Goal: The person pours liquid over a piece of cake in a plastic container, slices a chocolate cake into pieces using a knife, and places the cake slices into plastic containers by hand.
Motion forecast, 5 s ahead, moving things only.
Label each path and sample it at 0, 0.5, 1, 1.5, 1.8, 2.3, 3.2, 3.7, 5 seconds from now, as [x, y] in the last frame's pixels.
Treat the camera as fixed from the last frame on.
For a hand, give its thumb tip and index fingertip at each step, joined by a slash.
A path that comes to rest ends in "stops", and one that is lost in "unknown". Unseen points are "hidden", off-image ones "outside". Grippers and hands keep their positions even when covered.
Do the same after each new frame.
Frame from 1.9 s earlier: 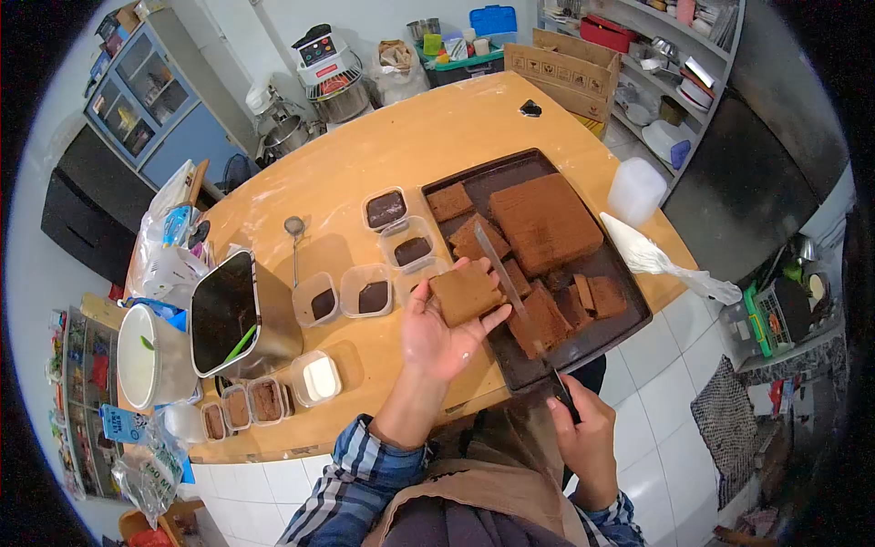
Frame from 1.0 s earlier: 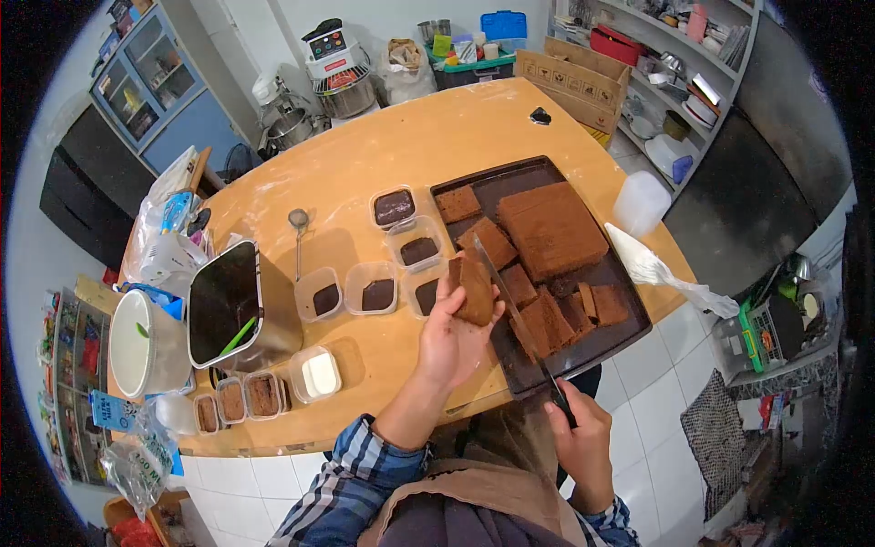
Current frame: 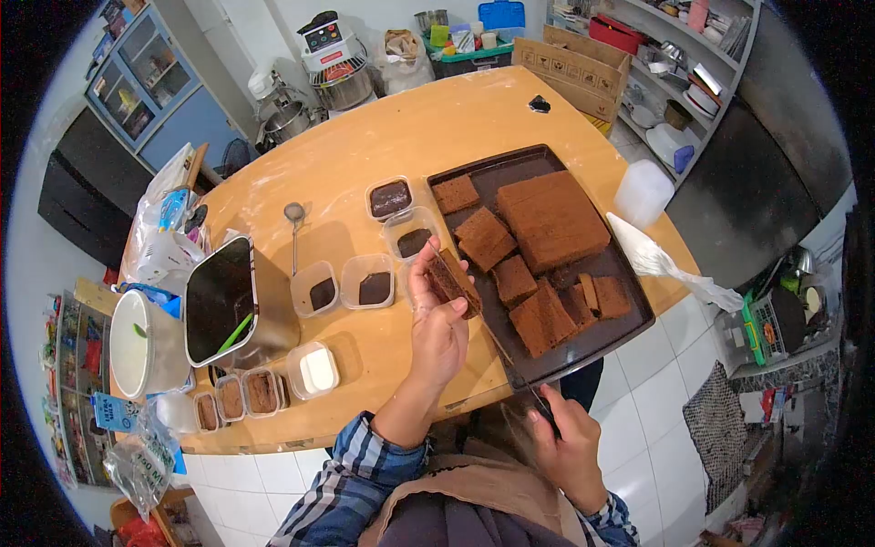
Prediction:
long serrated knife with black handle: [502, 345] [501, 343] [507, 341] [497, 329] [495, 326] [497, 322] [494, 323] [495, 324] [606, 282]
square chocolate cake slice: [450, 284] [453, 286] [464, 290] [463, 288] [459, 285] [468, 294] [468, 301] [470, 302] [599, 258]
thin chocolate cake trimming: [461, 278] [464, 279] [477, 284] [473, 282] [469, 279] [476, 287] [475, 296] [476, 297] [620, 262]
left hand: [461, 302]/[429, 242] [466, 307]/[434, 243] [479, 311]/[445, 246] [470, 295]/[465, 255] [464, 290]/[459, 253] [482, 304]/[473, 261] [484, 310]/[477, 269] [490, 311]/[485, 275] [622, 276]/[622, 261]
right hand: [533, 419]/[545, 388] [536, 418]/[548, 387] [538, 409]/[546, 384] [538, 400]/[546, 377] [534, 406]/[547, 375] [537, 404]/[551, 371] [537, 398]/[547, 370] [536, 400]/[547, 371] [607, 362]/[621, 342]

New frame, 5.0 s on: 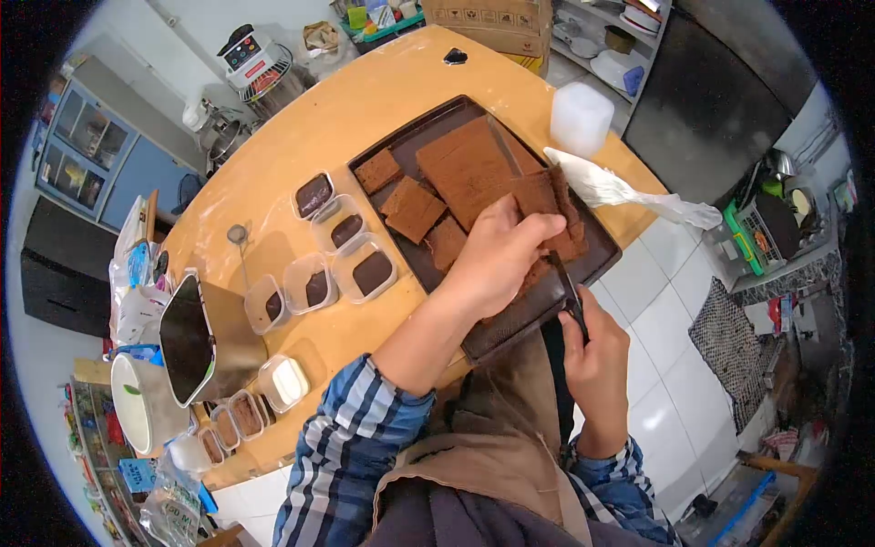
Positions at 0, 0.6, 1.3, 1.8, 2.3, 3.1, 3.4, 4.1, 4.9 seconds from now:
long serrated knife with black handle: [541, 226] [598, 219] [572, 189] [495, 95] [479, 100] [482, 112] stops
square chocolate cake slice: [530, 200] [479, 211] [432, 268] [432, 268] [432, 268] [432, 268] [432, 268] [432, 268] [419, 276]
clear plastic container with chocolate layer: [265, 304] [265, 304] [265, 304] [265, 304] [265, 304] [265, 304] [265, 304] [258, 319] [344, 369]
left hand: [554, 215]/[555, 198] [507, 223]/[486, 204] [431, 306]/[395, 270] [353, 348]/[358, 330] [332, 368]/[331, 342] [403, 236]/[455, 217] [291, 346]/[278, 328] [268, 358]/[269, 357] [372, 406]/[355, 391]
right hand: [566, 314]/[579, 289] [604, 315]/[610, 296] [609, 275]/[618, 255] [538, 128]/[541, 128] [513, 116]/[522, 101] [464, 161]/[477, 156] [462, 236]/[458, 206] [441, 282]/[441, 250] [418, 281]/[421, 244]

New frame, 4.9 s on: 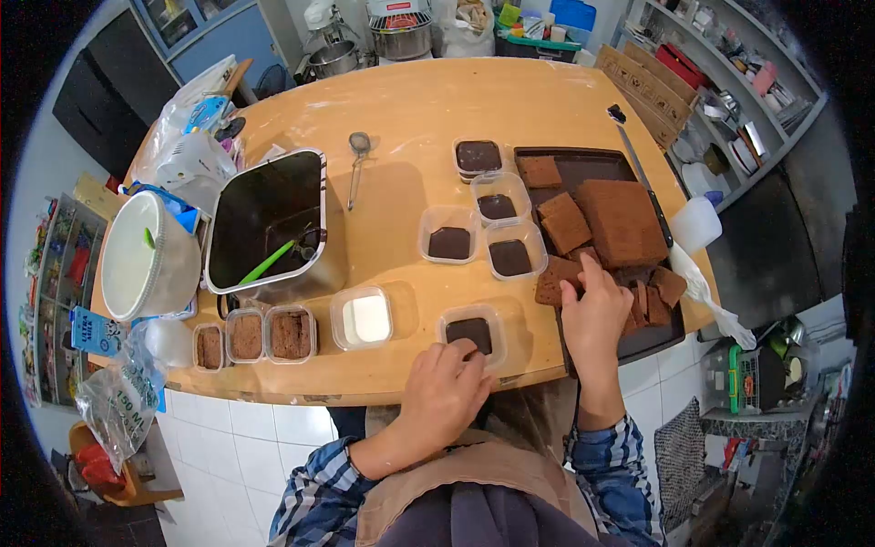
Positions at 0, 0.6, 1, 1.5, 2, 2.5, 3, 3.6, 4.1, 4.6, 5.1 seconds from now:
square chocolate cake slice: [556, 282] [556, 282] [563, 286] [482, 333] [472, 345] [475, 346] [476, 337] [474, 349] stops
left hand: [485, 381]/[484, 361] [437, 384]/[425, 364] [432, 384]/[420, 364] [456, 386]/[428, 329] [469, 383]/[443, 313] [472, 383]/[452, 318] [476, 386]/[442, 309] [477, 385]/[452, 316] [477, 385]/[450, 321] [479, 384]/[444, 310] [480, 387]/[449, 321]
right hand: [562, 286]/[581, 259] [554, 303]/[564, 243] [564, 291]/[574, 258] [491, 334]/[483, 305] [475, 343]/[464, 317] [476, 339]/[472, 318] [481, 328]/[482, 310] [477, 339]/[474, 325] [479, 340]/[472, 326] [482, 336]/[475, 323] [483, 349]/[473, 325]

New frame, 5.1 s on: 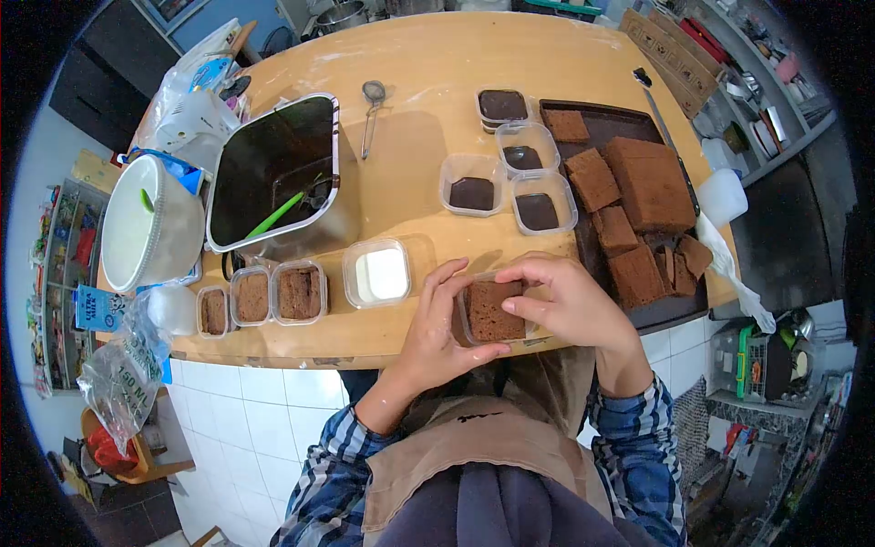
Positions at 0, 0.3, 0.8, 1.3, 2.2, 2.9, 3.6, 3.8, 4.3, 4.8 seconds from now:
square chocolate cake slice: [494, 310] [493, 309] [491, 306] [492, 306] [490, 305] [493, 304] [493, 305] [493, 324] [504, 364] [491, 333]
clear plastic container with chocolate layer: [492, 310] [491, 310] [490, 309] [493, 306] [493, 305] [496, 303] [496, 303] [494, 324] [512, 363] [500, 335]
left hand: [504, 350]/[474, 276] [503, 351]/[471, 277] [505, 349]/[469, 277] [504, 345]/[476, 277] [501, 342]/[477, 276] [509, 345]/[475, 290] [500, 341]/[464, 264] [499, 366]/[458, 262] [506, 401]/[498, 284] [460, 347]/[497, 279]
right hand: [510, 309]/[499, 281] [534, 302]/[508, 270] [527, 292]/[511, 267] [523, 302]/[521, 280] [488, 328]/[484, 301] [542, 320]/[523, 309] [533, 342]/[522, 314] [544, 359]/[537, 325] [531, 353]/[510, 328] [532, 332]/[530, 311]

